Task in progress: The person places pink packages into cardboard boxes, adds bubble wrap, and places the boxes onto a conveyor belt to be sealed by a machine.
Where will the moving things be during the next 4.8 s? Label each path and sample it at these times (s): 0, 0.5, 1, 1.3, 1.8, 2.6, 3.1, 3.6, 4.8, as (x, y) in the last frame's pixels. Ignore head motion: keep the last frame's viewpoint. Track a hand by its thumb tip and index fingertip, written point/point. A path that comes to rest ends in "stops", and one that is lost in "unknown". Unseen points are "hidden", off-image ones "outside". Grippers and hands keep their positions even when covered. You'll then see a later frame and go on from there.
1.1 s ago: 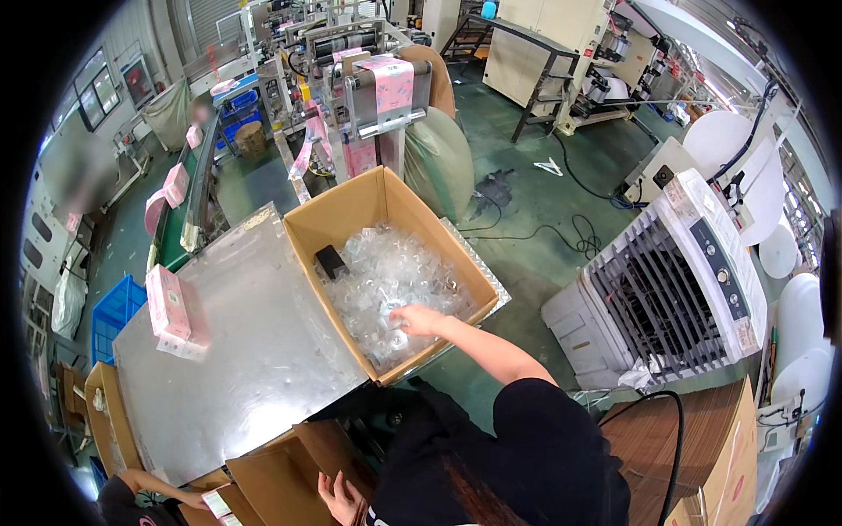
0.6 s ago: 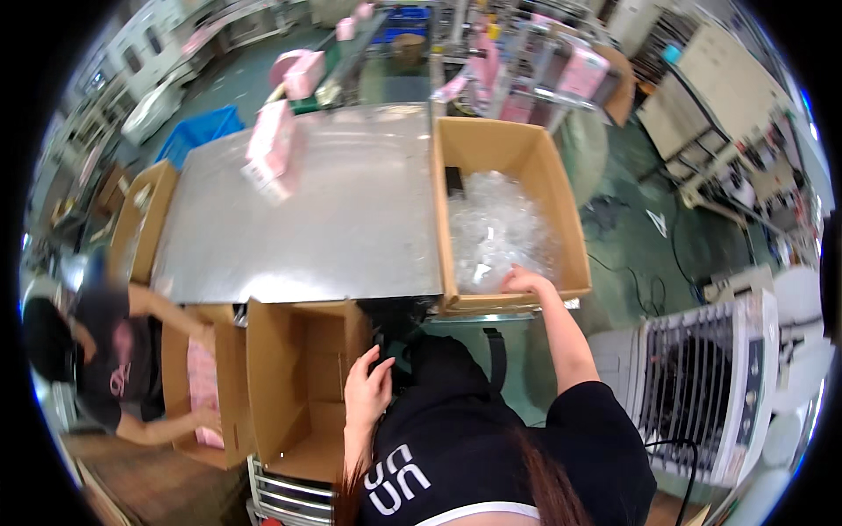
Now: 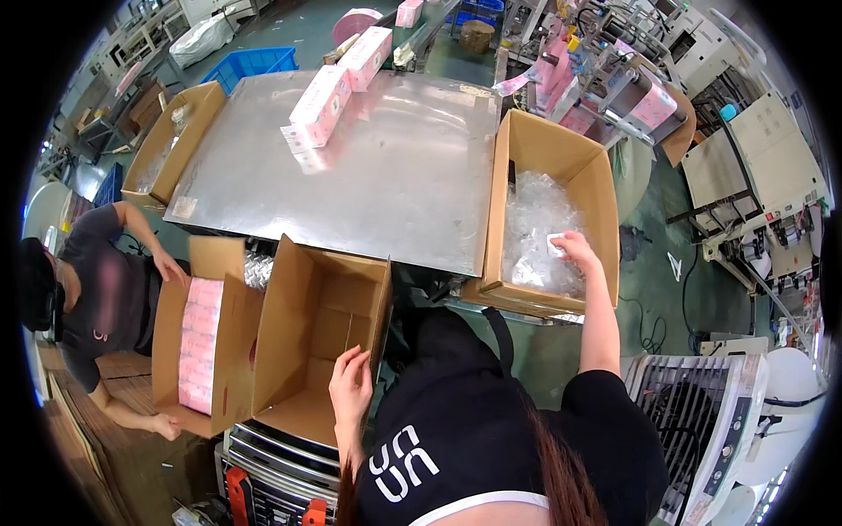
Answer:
small clear plastic packet: (556, 245) (521, 267) (339, 279) hidden hidden hidden hidden hidden hidden
pink tissue package: (320, 105) (320, 105) (320, 105) (320, 105) (289, 155) (282, 189) (291, 199) (275, 190) (303, 185)
pink tissue package: (366, 57) (366, 57) (366, 57) (366, 57) (366, 57) (306, 108) (292, 99) (289, 102) (320, 116)
pink tissue package: (409, 12) (409, 12) (409, 12) (409, 12) (409, 12) (409, 12) (332, 95) (337, 140) (362, 134)
pink tissue package: hidden outside outside outside outside outside (333, 63) (442, 131) (392, 117)
pink tissue package: hidden hidden outside outside outside outside outside (369, 109) (433, 119)
left hand: (364, 363)/(365, 354) (375, 331)/(379, 322) (309, 266)/(332, 254) (309, 306)/(319, 297) (346, 272)/(333, 264) (299, 179)/(263, 179) (309, 165)/(258, 177) (295, 160)/(253, 160) (283, 148)/(281, 161)
right hand: (551, 243)/(552, 240) (521, 276)/(527, 267) (335, 289)/(336, 267) (324, 338)/(315, 321) (320, 145)/(296, 122) (337, 135)/(311, 129) (351, 91)/(348, 74) (376, 95)/(346, 81) (419, 92)/(421, 100)

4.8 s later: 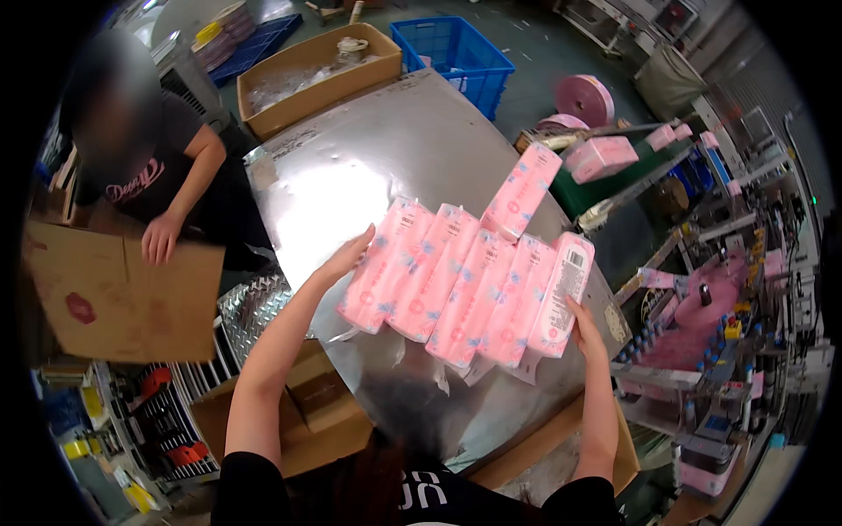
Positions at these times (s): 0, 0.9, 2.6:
pink tissue package: (385, 266) (279, 387) (271, 446)
pink tissue package: (433, 272) (318, 356) (277, 433)
pink tissue package: (471, 299) (387, 357) (311, 424)
pink tissue package: (517, 301) (453, 322) (332, 415)
pink tissue package: (562, 295) (560, 247) (356, 399)
left hand: (382, 239)/(378, 235) (271, 399)/(282, 360) (285, 402)/(283, 394)
right hand: (566, 298)/(564, 294) (544, 332)/(529, 294) (319, 402)/(318, 396)

